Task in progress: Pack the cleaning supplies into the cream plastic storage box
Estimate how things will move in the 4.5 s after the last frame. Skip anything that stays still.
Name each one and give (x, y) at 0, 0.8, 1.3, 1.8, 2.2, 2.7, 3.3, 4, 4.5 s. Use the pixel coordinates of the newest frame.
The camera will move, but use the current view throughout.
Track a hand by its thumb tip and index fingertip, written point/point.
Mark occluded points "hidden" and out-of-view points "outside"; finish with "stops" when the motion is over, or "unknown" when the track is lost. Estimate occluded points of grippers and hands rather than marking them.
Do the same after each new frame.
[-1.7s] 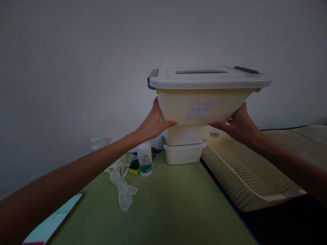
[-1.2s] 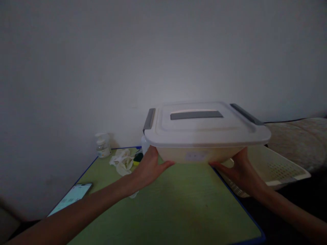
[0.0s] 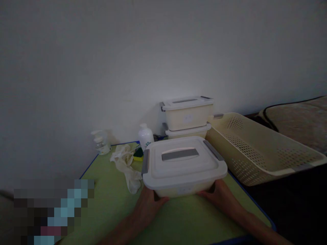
left hand: (165, 196)/(162, 178) (149, 150)/(145, 147) (154, 156)/(150, 146) (151, 155)/(150, 146) (147, 156)/(148, 148) (150, 155)/(150, 153) (151, 157)/(150, 153) (148, 154)/(150, 155) (141, 180)/(139, 162)
right hand: (200, 188)/(201, 175) (207, 138)/(202, 135) (202, 147)/(197, 135) (203, 147)/(197, 135) (204, 147)/(198, 135) (205, 148)/(198, 135) (208, 146)/(199, 137) (207, 144)/(202, 137) (221, 158)/(215, 148)

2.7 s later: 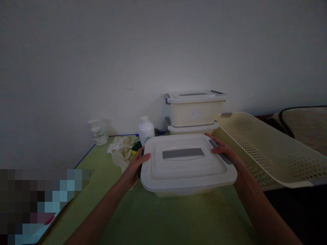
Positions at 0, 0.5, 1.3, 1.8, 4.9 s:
white box lid with grey handle: (185, 158) (184, 158) (184, 157) (184, 156) (196, 94)
left hand: (149, 152)/(149, 149) (151, 154)/(149, 149) (147, 151)/(149, 152) (137, 179)/(137, 159) (170, 94)/(162, 89)
right hand: (212, 149)/(204, 134) (215, 147)/(205, 136) (214, 145)/(209, 136) (232, 163)/(224, 151) unknown

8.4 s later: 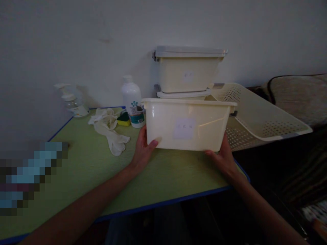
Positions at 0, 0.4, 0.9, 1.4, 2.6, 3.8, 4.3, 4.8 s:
cream plastic storage box: (188, 124) (187, 124) (195, 125) (198, 122) stops
white bottle with teal label: (133, 102) (133, 102) (133, 102) (133, 102) (134, 105) (127, 117) (126, 123) (120, 123)
left hand: (156, 139)/(153, 125) (156, 136)/(153, 124) (160, 136)/(153, 123) (168, 145)/(160, 127) (140, 104)/(134, 92) (128, 132)/(122, 118) (131, 139)/(120, 126) (125, 138)/(121, 124)
right hand: (203, 148)/(210, 123) (201, 146)/(210, 124) (200, 144)/(207, 128) (200, 145)/(207, 131) (200, 155)/(202, 150) (120, 144)/(131, 118) (118, 147)/(128, 124) (116, 144)/(124, 128)

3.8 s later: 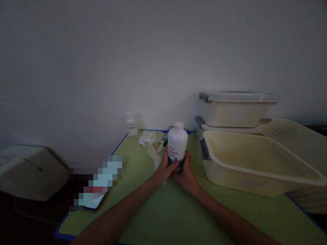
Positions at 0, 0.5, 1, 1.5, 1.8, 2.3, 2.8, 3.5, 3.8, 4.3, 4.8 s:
white bottle with teal label: (177, 146) (176, 152) (173, 152) (174, 149) (173, 150) (172, 149) (172, 149) (166, 154) (156, 157) (157, 158) (154, 159)
left hand: (179, 161)/(171, 146) (184, 170)/(171, 153) (180, 168)/(172, 152) (181, 168)/(171, 151) (183, 170)/(171, 151) (180, 168)/(173, 153) (181, 168)/(174, 154) (155, 151)/(163, 143) (128, 137)/(149, 137) (128, 139)/(145, 137) (121, 131)/(137, 125)
right hand: (170, 171)/(181, 148) (169, 175)/(178, 153) (171, 172)/(176, 157) (168, 175)/(176, 155) (168, 175)/(176, 155) (166, 174)/(174, 155) (167, 174)/(174, 155) (166, 178)/(172, 152) (165, 180)/(171, 154) (168, 178)/(172, 157) (173, 177)/(171, 154)

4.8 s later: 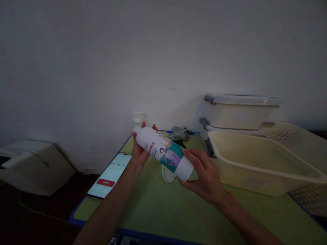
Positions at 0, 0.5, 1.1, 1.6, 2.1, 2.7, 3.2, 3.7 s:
white bottle with teal label: (164, 152) (238, 121) (256, 151) (247, 160) (240, 163) (239, 163) (239, 162) (243, 161)
left hand: (134, 127)/(147, 122) (192, 107)/(190, 108) (220, 144)/(221, 142) (215, 151)/(219, 152) stops
right hand: (181, 170)/(181, 148) (261, 141)/(262, 115) (280, 168)/(269, 147) (267, 169)/(261, 161) (259, 173)/(254, 166) (252, 172)/(246, 166) (247, 167)/(241, 161) unknown

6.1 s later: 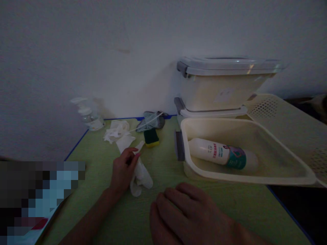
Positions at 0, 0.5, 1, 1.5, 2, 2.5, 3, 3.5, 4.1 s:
white rubber glove: (138, 169) (128, 158) (126, 175) (121, 150) (139, 156) (103, 181) stops
yellow and green sponge: (151, 137) (151, 137) (151, 137) (151, 137) (151, 137) (159, 134) (146, 152) (147, 157) (149, 155)
left hand: (139, 153)/(137, 151) (133, 149)/(135, 149) (134, 159)/(139, 153) (125, 139)/(124, 142) (136, 138)/(141, 133) (161, 142)/(158, 134) (144, 162)/(141, 139) (145, 156)/(141, 149) (144, 164)/(142, 149)
right hand: (161, 218)/(154, 221) (149, 182)/(145, 168) (149, 185)/(142, 164) (155, 176)/(144, 167) (148, 187)/(140, 186) (153, 181)/(146, 182) (153, 159)/(154, 163) (146, 170)/(156, 166) (150, 166)/(156, 160)

